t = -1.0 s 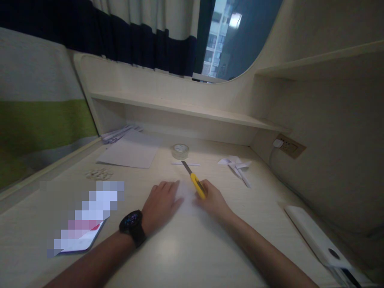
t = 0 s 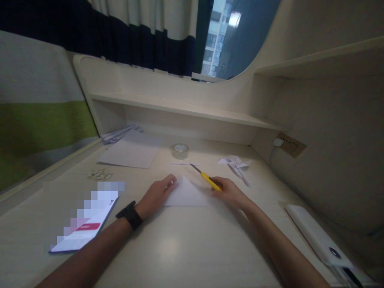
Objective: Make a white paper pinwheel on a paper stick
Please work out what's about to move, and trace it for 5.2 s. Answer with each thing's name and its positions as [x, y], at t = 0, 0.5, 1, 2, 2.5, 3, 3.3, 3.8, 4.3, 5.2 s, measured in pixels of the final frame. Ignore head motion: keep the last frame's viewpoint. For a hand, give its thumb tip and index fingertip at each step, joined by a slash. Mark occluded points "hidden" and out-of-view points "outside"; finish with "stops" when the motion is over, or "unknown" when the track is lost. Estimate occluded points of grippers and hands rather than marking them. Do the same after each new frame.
yellow utility knife: [211, 182] [216, 200] [214, 201] [212, 205] [212, 205] [213, 207] [215, 208] [232, 212] [238, 187] [242, 189]
creased white paper square: [185, 194] [185, 196] [190, 200] [190, 202] [190, 202] [192, 203] [194, 205] [194, 206] [187, 197] [188, 197]
left hand: [177, 184]/[176, 187] [177, 185]/[176, 186] [188, 200]/[196, 191] [188, 205]/[194, 191] [187, 205]/[194, 191] [188, 206]/[194, 191] [188, 206]/[196, 195] [187, 206]/[195, 195] [185, 197]/[180, 188] [183, 207]/[184, 183]
right hand: [209, 194]/[208, 184] [220, 205]/[212, 196] [216, 208]/[208, 198] [215, 210]/[207, 202] [213, 209]/[206, 203] [216, 211]/[208, 206] [219, 212]/[210, 207] [236, 213]/[225, 207] [239, 191]/[236, 185] [190, 191]/[190, 182]

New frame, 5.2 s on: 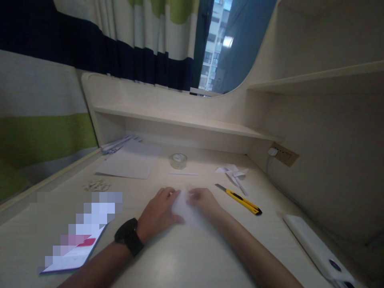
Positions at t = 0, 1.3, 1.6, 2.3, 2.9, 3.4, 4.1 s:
creased white paper square: [186, 208] [179, 191] [179, 191] [181, 188] [183, 198] [185, 202] [185, 207]
left hand: [181, 219]/[182, 193] [176, 170]/[184, 180] [173, 169]/[187, 180] [180, 188]/[184, 183] [181, 193]/[183, 186] [180, 189]/[181, 186] [176, 191]/[177, 189]
right hand: [188, 203]/[188, 193] [186, 187]/[188, 191] [193, 183]/[194, 187] [196, 181]/[197, 184] [193, 187]/[192, 186] [194, 192]/[196, 187] [197, 192]/[197, 188]

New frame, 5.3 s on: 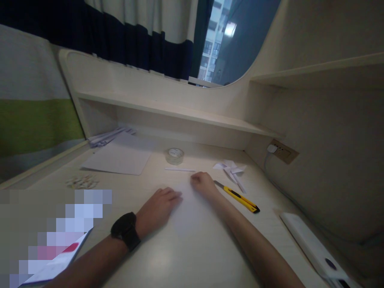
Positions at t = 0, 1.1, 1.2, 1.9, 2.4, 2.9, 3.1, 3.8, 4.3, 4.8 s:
creased white paper square: [188, 206] [184, 208] [184, 209] [185, 209] [185, 210] [184, 210] [184, 210] [185, 211] [184, 211] [182, 199]
left hand: [174, 205]/[184, 202] [175, 204]/[186, 198] [176, 206]/[187, 199] [175, 205]/[186, 199] [179, 206]/[191, 203] [175, 197]/[182, 196] [178, 201]/[186, 200] [180, 206]/[191, 202] [178, 201]/[185, 200] [175, 186]/[166, 174]
right hand: [194, 181]/[191, 177] [189, 197]/[184, 196] [188, 197]/[185, 196] [196, 194]/[184, 190] [196, 195]/[185, 192] [196, 196]/[185, 195] [196, 195]/[186, 194] [185, 191]/[182, 188] [186, 195]/[183, 182] [190, 183]/[192, 183]

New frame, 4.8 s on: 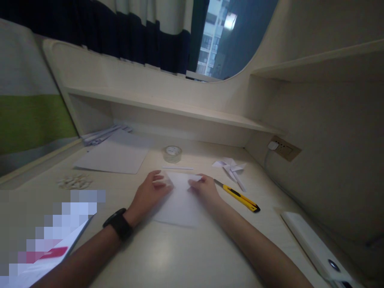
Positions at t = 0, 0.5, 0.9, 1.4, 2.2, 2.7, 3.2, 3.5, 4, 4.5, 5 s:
creased white paper square: [179, 198] [173, 211] [170, 214] [170, 217] [166, 221] [170, 226] [170, 229] [169, 230] [170, 229] [171, 230] [176, 227]
left hand: [172, 185]/[163, 173] [173, 186]/[166, 175] [172, 186]/[169, 187] [171, 196]/[170, 194] [165, 203]/[169, 197] [165, 212]/[169, 208] [167, 214]/[170, 215] [164, 219]/[170, 218] [162, 224]/[170, 220] stops
right hand: [187, 182]/[190, 182] [186, 195]/[190, 189] [182, 198]/[185, 191] [181, 193]/[177, 191] [177, 200]/[172, 194] [176, 208]/[174, 205] [176, 210]/[171, 206] [177, 211]/[169, 206] [182, 211]/[169, 208] [181, 213]/[170, 211] [189, 199]/[184, 192]

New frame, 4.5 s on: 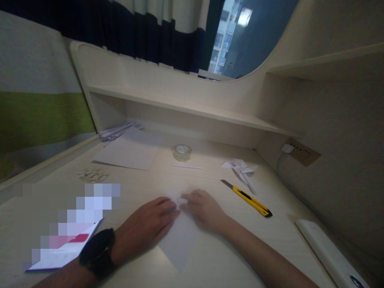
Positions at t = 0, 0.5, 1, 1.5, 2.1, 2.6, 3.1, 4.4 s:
creased white paper square: [181, 227] [186, 225] [193, 220] [197, 211] [198, 210] [199, 208] [199, 209] [194, 210]
left hand: [174, 220]/[180, 220] [173, 220]/[179, 217] [179, 229]/[183, 223] [185, 215]/[188, 211] [183, 217]/[189, 208] [184, 217]/[189, 211] stops
right hand: [191, 212]/[180, 209] [199, 199]/[194, 191] [198, 214]/[206, 197] [200, 197]/[203, 188] [200, 180]/[201, 179] [204, 174]/[203, 176] [200, 173]/[200, 174] [200, 204]/[193, 201]

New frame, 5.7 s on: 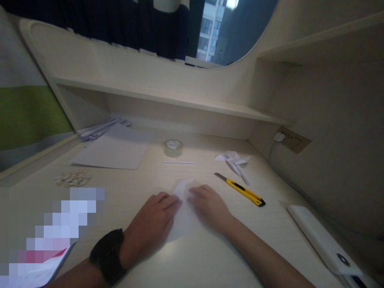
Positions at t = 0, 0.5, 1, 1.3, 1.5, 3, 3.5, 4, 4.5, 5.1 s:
right hand: [196, 205]/[188, 202] [196, 204]/[189, 202] [196, 204]/[188, 202] [198, 200]/[191, 194] [208, 197]/[204, 190] [221, 217]/[212, 214] [209, 220]/[214, 220] [203, 220]/[210, 214] [195, 202]/[196, 191] [189, 197]/[182, 192]

